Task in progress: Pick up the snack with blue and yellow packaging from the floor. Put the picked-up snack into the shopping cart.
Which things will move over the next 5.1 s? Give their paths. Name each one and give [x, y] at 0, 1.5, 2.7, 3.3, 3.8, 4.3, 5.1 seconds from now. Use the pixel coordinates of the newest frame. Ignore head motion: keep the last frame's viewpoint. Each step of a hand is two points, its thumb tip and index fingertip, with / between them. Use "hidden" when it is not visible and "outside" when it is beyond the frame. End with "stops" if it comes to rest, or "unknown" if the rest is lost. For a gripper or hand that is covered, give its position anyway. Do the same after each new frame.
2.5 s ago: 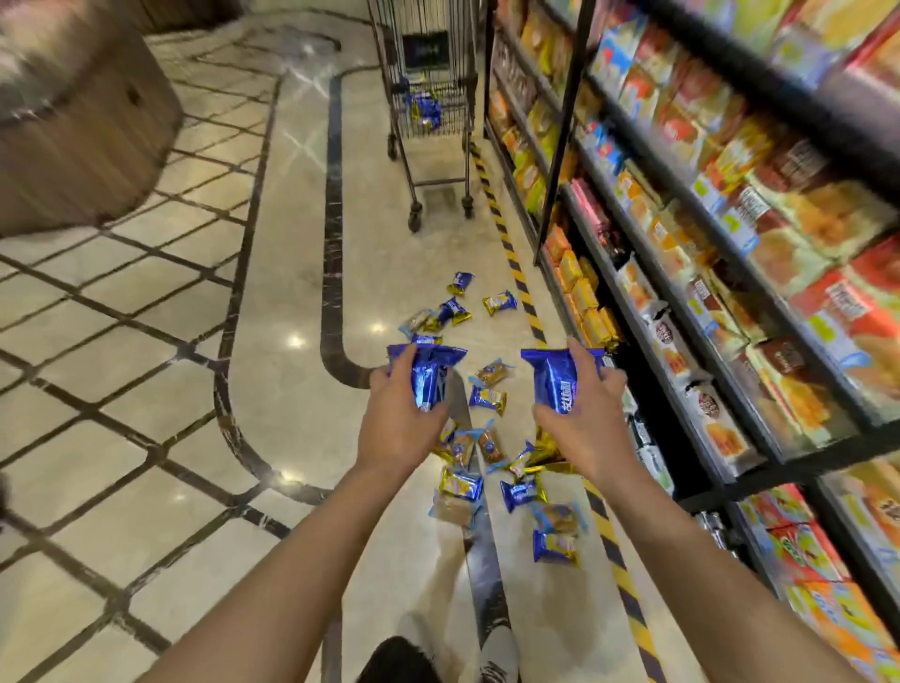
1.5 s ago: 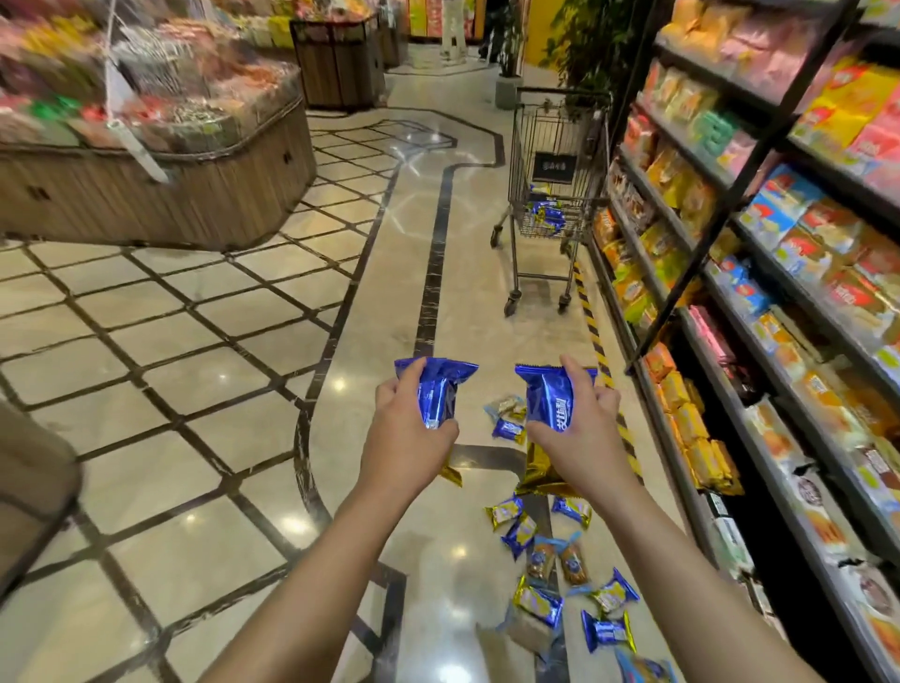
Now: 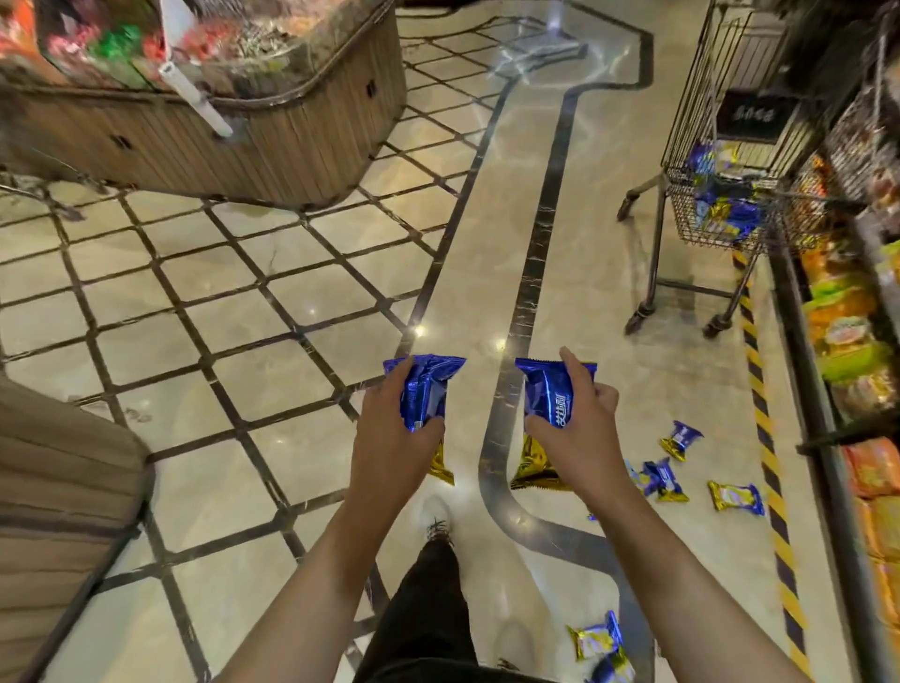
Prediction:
blue and yellow snack packet: [425, 403] [543, 182] [668, 131] [732, 135] [742, 195] [710, 248] [722, 239]
blue and yellow snack packet: [547, 411] [621, 145] [724, 69] [802, 98] [804, 130] [758, 193] [781, 170]
left hand: [437, 418]/[412, 357] [577, 118]/[566, 88] [686, 55]/[707, 18] [768, 56]/[800, 22] [792, 110]/[803, 111] [756, 180]/[775, 173] [764, 160]/[786, 157]
right hand: [532, 418]/[566, 347] [616, 127]/[641, 102] [714, 76]/[750, 61] [788, 103]/[830, 100] [796, 129]/[832, 138] [758, 194]/[785, 206] [775, 166]/[802, 180]

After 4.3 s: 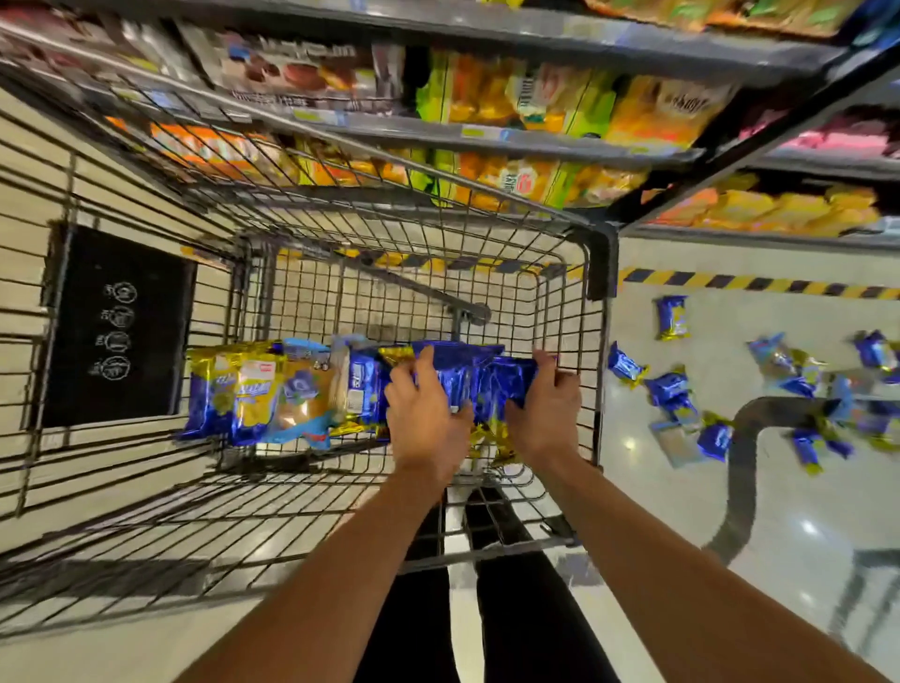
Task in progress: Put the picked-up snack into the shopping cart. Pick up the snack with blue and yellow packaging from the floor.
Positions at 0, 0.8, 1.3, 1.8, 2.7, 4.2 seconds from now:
blue and yellow snack packet: [454, 386] [465, 381] [446, 355] [446, 355] hidden hidden
blue and yellow snack packet: [505, 397] [524, 391] [650, 516] outside hidden hidden
left hand: [469, 399]/[423, 346] [454, 407]/[423, 345] [778, 402]/[798, 295] outside outside outside
right hand: [511, 399]/[539, 349] [508, 403]/[552, 351] outside outside outside outside

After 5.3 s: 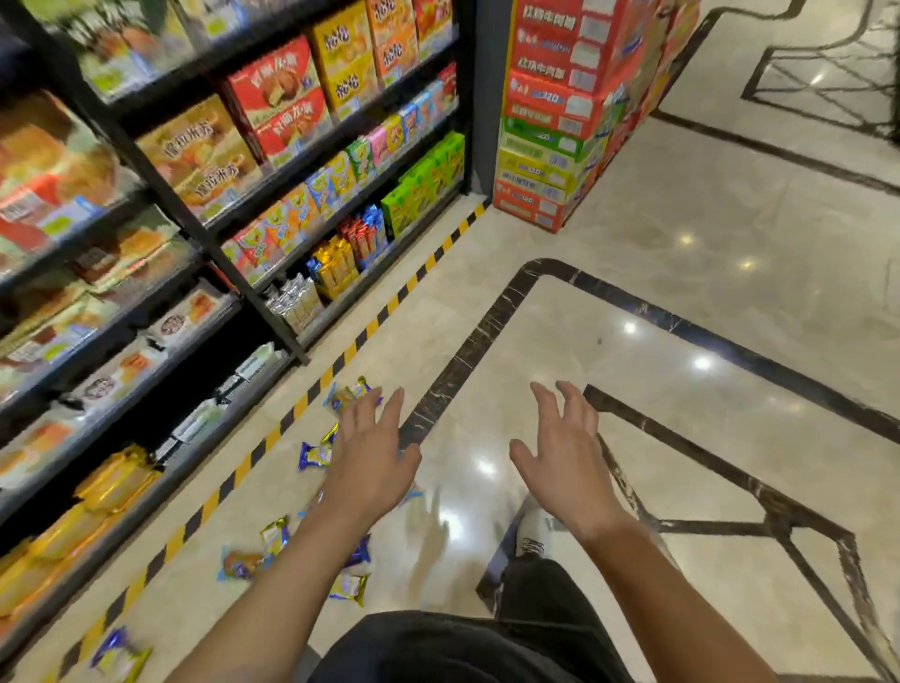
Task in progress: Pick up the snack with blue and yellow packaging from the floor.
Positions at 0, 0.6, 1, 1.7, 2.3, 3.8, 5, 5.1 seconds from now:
light-blue blueberry bread packet: [342, 399] [342, 399] [342, 399] [342, 399] [342, 399] [340, 399] [281, 344] [260, 330]
blue and yellow snack packet: [361, 390] [361, 390] [361, 390] [361, 390] [361, 390] [362, 395] [291, 311] [269, 294]
left hand: [414, 440]/[393, 385] [391, 338]/[353, 297] [338, 301]/[301, 269] [280, 267]/[236, 262] [307, 296]/[271, 298] [352, 395]/[325, 402] [291, 336]/[245, 350] [269, 319]/[219, 337]
right hand: [516, 436]/[537, 381] [494, 293]/[494, 252] [413, 255]/[406, 215] [310, 226]/[290, 199] [313, 286]/[296, 272] [358, 401]/[355, 379] [288, 316]/[262, 296] [265, 300]/[234, 281]

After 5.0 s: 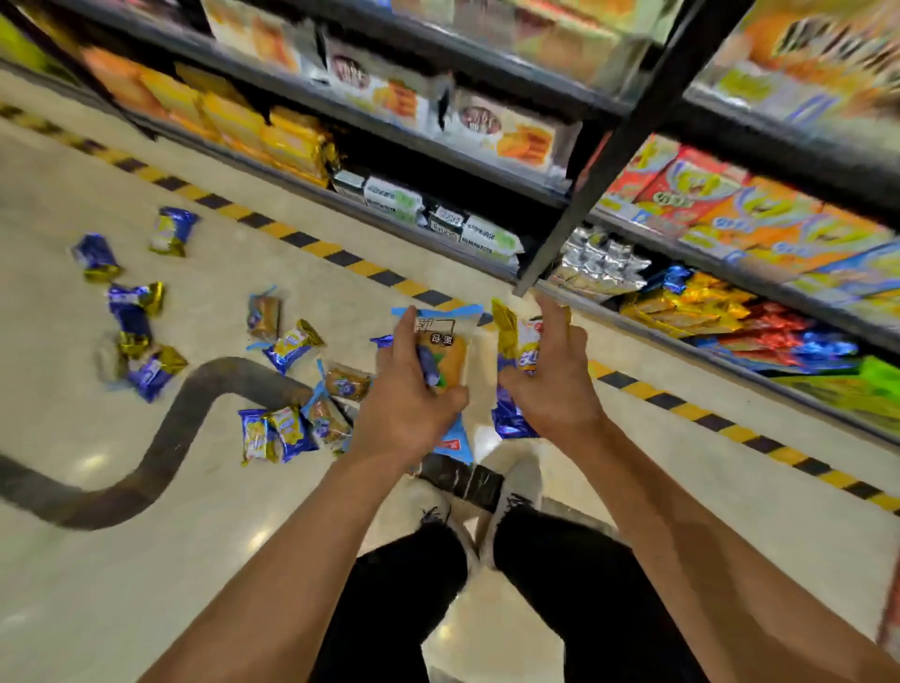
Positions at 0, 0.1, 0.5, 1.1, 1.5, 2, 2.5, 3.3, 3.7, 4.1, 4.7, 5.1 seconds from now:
light-blue blueberry bread packet: [440, 373] [415, 372] outside hidden hidden hidden hidden hidden hidden hidden hidden hidden
blue and yellow snack packet: [517, 369] [514, 360] [393, 457] outside hidden hidden hidden hidden hidden hidden outside outside
left hand: [461, 389]/[412, 309] [448, 381]/[381, 287] [154, 542]/outside unknown
right hand: [506, 363]/[540, 291] [500, 350]/[532, 257] [319, 409]/[344, 210] unknown

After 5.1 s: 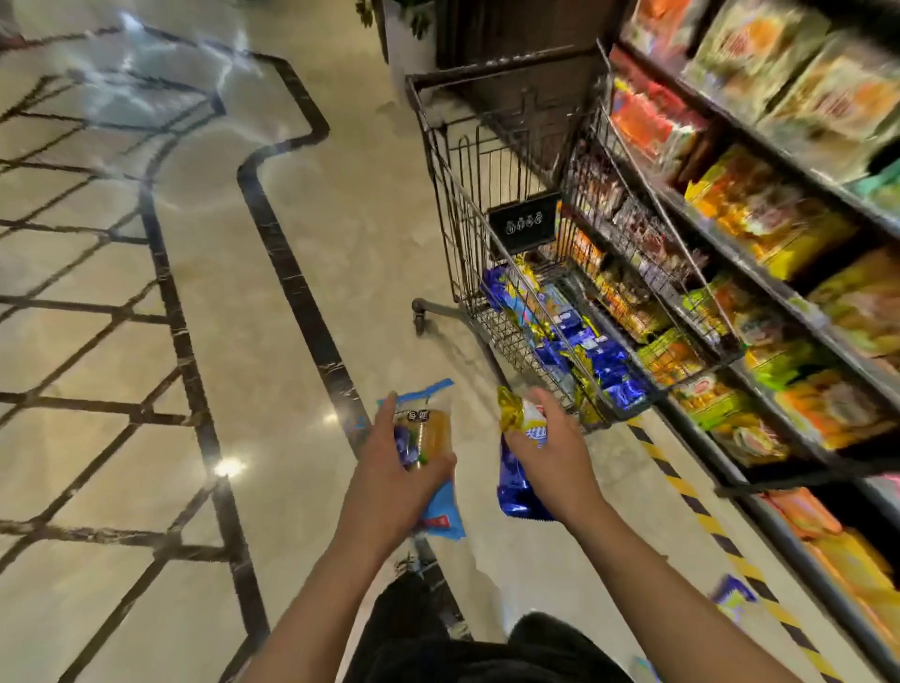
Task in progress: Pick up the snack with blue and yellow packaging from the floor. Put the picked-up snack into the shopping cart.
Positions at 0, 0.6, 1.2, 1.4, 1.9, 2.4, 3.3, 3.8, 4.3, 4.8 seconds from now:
light-blue blueberry bread packet: [425, 452] [455, 241] [523, 144] [532, 161] [535, 211] [511, 265] [522, 256] [521, 247] stops
blue and yellow snack packet: [523, 452] [528, 280] [585, 219] [588, 218] [561, 251] [521, 283] stops
left hand: [452, 456]/[400, 389] [479, 259]/[444, 203] [529, 168]/[532, 127] [535, 179]/[541, 149] [543, 219]/[545, 200] [515, 268]/[520, 251] [524, 252]/[526, 240] [558, 217]/[564, 199] [621, 227]/[639, 214] [673, 417]/[740, 404]
right hand: [511, 429]/[532, 386] [520, 265]/[540, 236] [585, 195]/[605, 187] [585, 195]/[608, 200] [563, 233]/[589, 237] [525, 267]/[550, 276] [539, 274]/[570, 285] [599, 259]/[638, 271] [647, 281]/[682, 291] [693, 514]/[761, 565]

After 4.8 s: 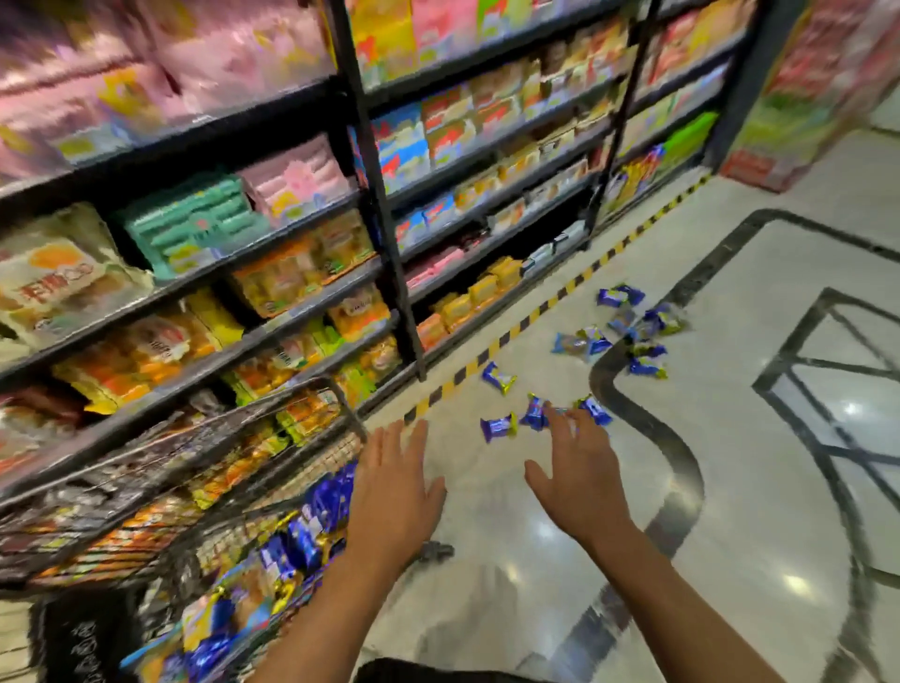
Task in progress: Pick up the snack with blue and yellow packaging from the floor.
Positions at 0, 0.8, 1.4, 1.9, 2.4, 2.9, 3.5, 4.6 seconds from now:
left hand: [440, 477]/[419, 417] [669, 357]/[665, 313] [718, 281]/[721, 247] [776, 242]/[767, 209] [825, 209]/[811, 180] [815, 173]/[799, 154] [827, 143]/[800, 126] [736, 202]/[716, 194]
right hand: [527, 463]/[547, 415] [769, 385]/[797, 363] [799, 310]/[831, 283] [870, 260]/[897, 234] outside outside [893, 140]/[888, 127] [754, 212]/[742, 201]

